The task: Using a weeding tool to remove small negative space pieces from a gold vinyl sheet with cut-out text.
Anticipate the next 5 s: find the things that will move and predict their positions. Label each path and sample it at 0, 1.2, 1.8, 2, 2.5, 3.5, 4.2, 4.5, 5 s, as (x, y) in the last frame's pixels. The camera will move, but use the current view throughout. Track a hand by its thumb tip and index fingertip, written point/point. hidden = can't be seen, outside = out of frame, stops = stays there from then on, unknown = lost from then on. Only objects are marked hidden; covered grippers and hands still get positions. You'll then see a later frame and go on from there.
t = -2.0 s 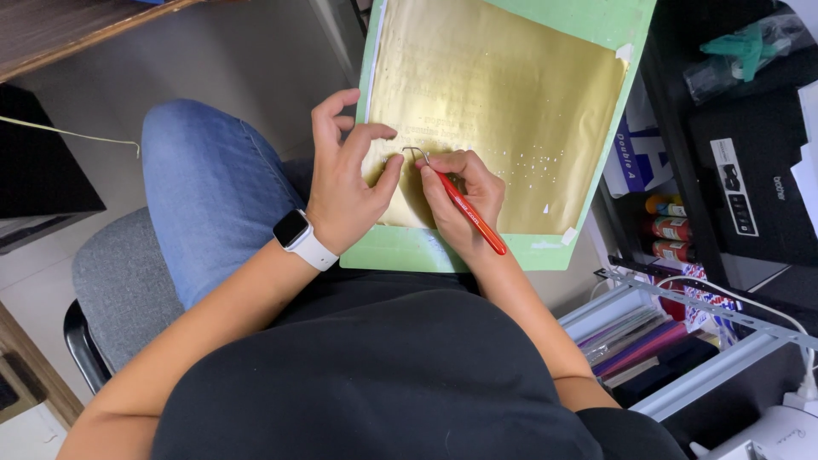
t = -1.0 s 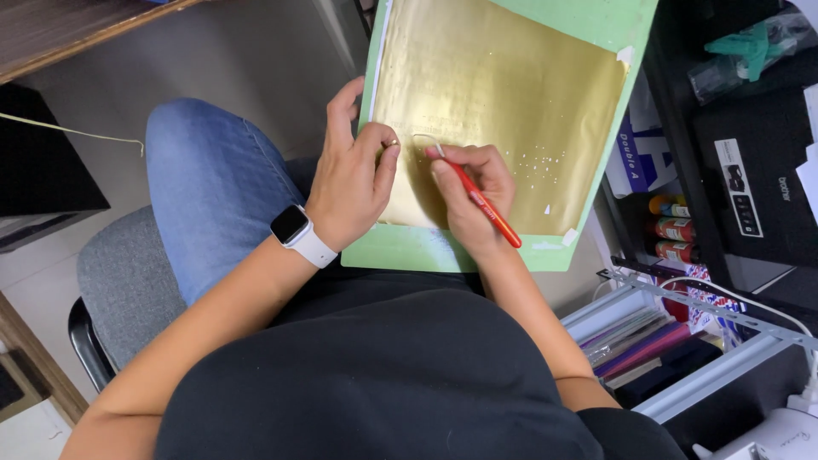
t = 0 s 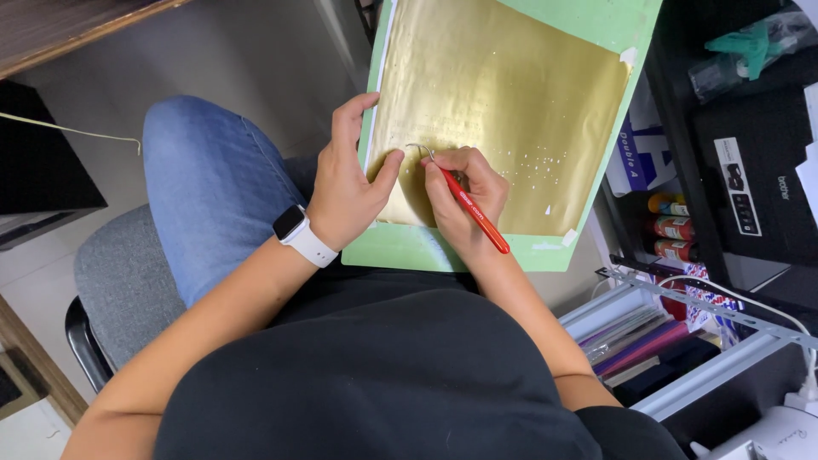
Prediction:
red weeding hook tool: (468, 203) (458, 205) (467, 203) (467, 202) (464, 195) (450, 202) (457, 197) (460, 201) (451, 202)
left hand: (395, 151)/(373, 91) (397, 142)/(353, 59) (404, 137)/(389, 106) (400, 137)/(401, 145) (393, 136)/(362, 74) (399, 135)/(366, 74) (401, 136)/(374, 81) (397, 136)/(373, 94) (386, 138)/(381, 142)
right hand: (433, 165)/(434, 164) (428, 167)/(431, 168) (432, 165)/(434, 162) (429, 169)/(433, 162) (429, 155)/(431, 152) (419, 161)/(425, 166) (423, 160)/(427, 157) (422, 164)/(427, 163) (413, 168)/(417, 163)

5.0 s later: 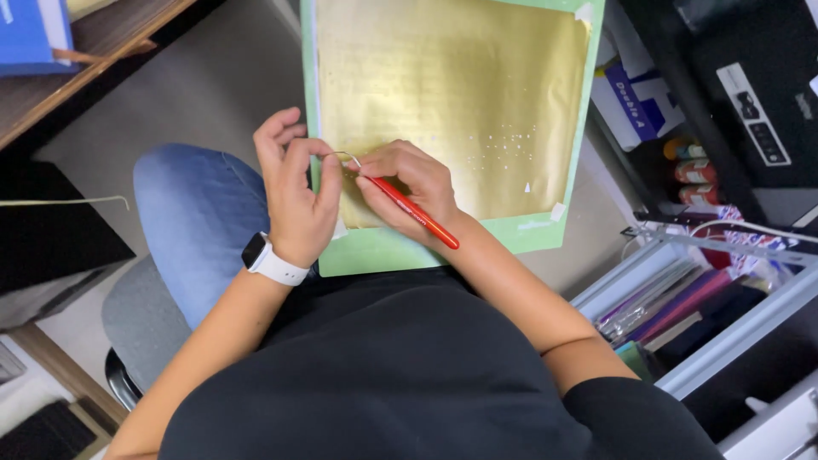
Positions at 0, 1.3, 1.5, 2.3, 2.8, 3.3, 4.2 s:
green cutting mat with gold vinyl sheet: (447, 109) (385, 102) (381, 105) (384, 104) (400, 97) stops
red weeding hook tool: (403, 202) (380, 202) (378, 204) (377, 199) (403, 177) (413, 165) (426, 160)
left hand: (330, 153)/(326, 158) (282, 168)/(230, 137) (283, 172)/(235, 142) (296, 163)/(242, 140) (279, 165)/(246, 144) (295, 173)/(245, 146) (291, 182)/(246, 153)
right hand: (356, 177)/(359, 172) (346, 183)/(346, 179) (345, 186)/(344, 178) (342, 185)/(342, 177) (366, 164)/(364, 156) (379, 154)/(382, 144) (389, 144)/(391, 138)

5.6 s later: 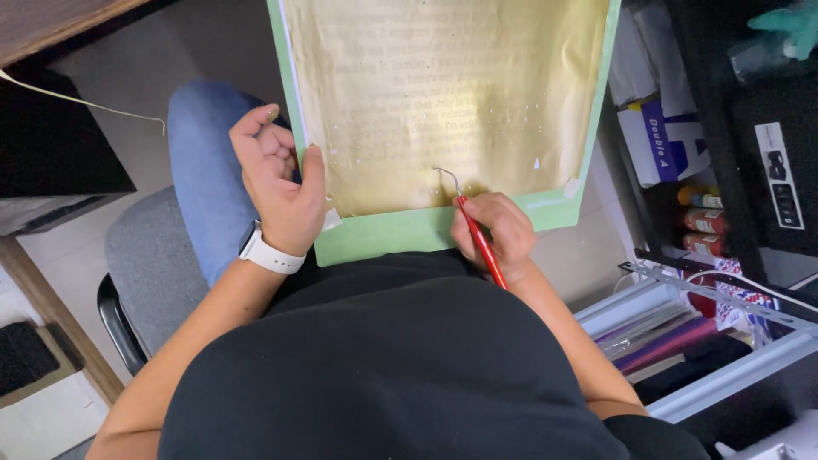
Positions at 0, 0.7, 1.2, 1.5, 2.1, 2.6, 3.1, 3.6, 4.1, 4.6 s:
red weeding hook tool: (474, 230) (485, 224) (494, 215) (508, 212) (508, 192) (502, 187) (506, 178) (500, 174) (485, 181) (477, 184)
right hand: (454, 211)/(461, 208) (467, 199)/(474, 195) (472, 190)/(480, 184) (494, 184)/(496, 180) (494, 191)/(508, 157) (490, 183)/(490, 174) (477, 197)/(500, 159) (491, 195)/(494, 164) (474, 197)/(476, 170) (461, 194)/(462, 181)

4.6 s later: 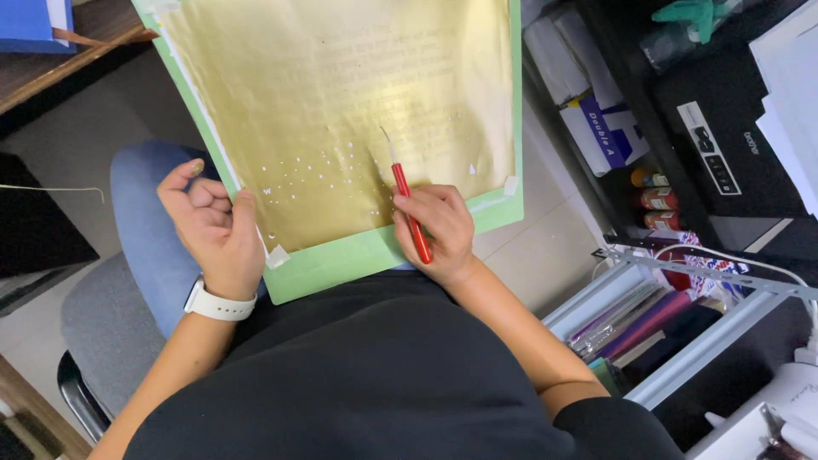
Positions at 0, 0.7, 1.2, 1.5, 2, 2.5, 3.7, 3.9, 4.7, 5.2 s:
red weeding hook tool: (408, 202) (408, 217) (465, 239) (455, 238) (452, 236) (453, 233) (446, 247) (446, 246) (422, 238) (396, 237)
left hand: (237, 192)/(192, 168) (237, 192)/(191, 169) (227, 192)/(179, 168) (228, 190)/(186, 167) (230, 189)/(183, 167) (231, 191)/(188, 167) (234, 190)/(191, 167) (233, 190)/(191, 166) (234, 189)/(201, 168) (233, 188)/(217, 172)
right hand: (396, 214)/(393, 201) (407, 217)/(393, 216) (456, 249)/(454, 234) (447, 250)/(445, 233) (447, 253)/(439, 227) (450, 249)/(440, 223) (445, 260)/(432, 239) (444, 259)/(435, 237) (415, 255)/(409, 229) (394, 262)/(386, 233)

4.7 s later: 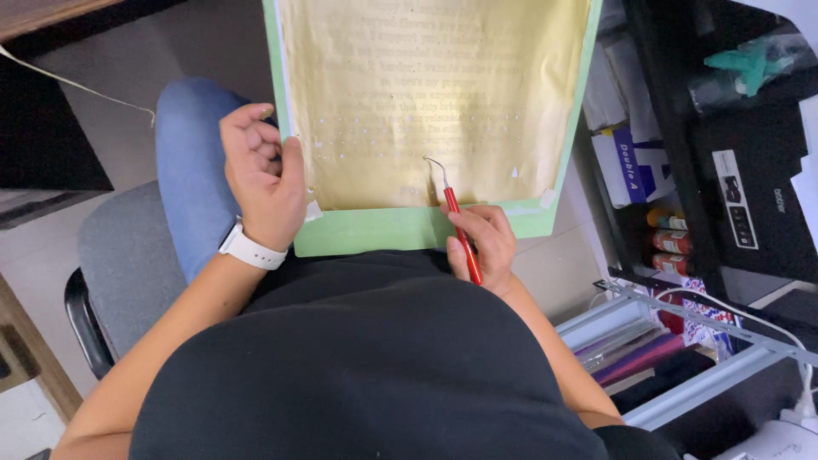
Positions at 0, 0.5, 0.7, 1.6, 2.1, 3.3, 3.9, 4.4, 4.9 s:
red weeding hook tool: (459, 225) (434, 219) (426, 218) (407, 213) (405, 212) (415, 199) (425, 191) stops
left hand: (285, 141)/(261, 111) (286, 138)/(276, 119) (287, 140)/(279, 122) (335, 167)/(334, 162) (336, 165)/(331, 162) (304, 157)/(294, 130) (303, 158)/(301, 135) (302, 158)/(300, 139) (301, 156)/(297, 132)
right hand: (449, 240)/(448, 213) (428, 243)/(424, 214) (424, 240)/(416, 211) (410, 233)/(394, 205) (408, 232)/(394, 205) (413, 214)/(399, 190) (423, 208)/(406, 197) stops

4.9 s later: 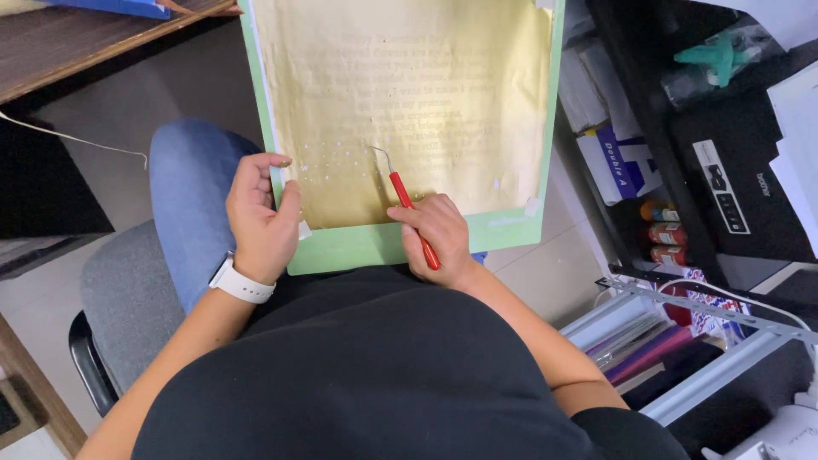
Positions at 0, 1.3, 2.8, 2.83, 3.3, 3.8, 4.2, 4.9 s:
green cutting mat with gold vinyl sheet: (405, 105) (406, 106) (404, 101) (404, 100) (397, 95) (363, 85) (381, 96) (384, 99)
red weeding hook tool: (409, 210) (401, 238) (530, 165) (530, 165) (555, 147) (524, 137) (460, 143) (369, 188)
left hand: (290, 184)/(284, 162) (334, 196)/(300, 160) (315, 185)/(298, 155) (316, 185)/(298, 155) (302, 194)/(262, 155) (274, 158)/(220, 92) (293, 168)/(231, 94) (280, 159)/(243, 99)
right hand: (408, 224)/(389, 214) (404, 249)/(388, 249) (509, 167)/(531, 140) (510, 166)/(532, 141) (552, 145)/(559, 123) (499, 124)/(517, 121) (448, 126)/(446, 102) (330, 163)/(333, 152)

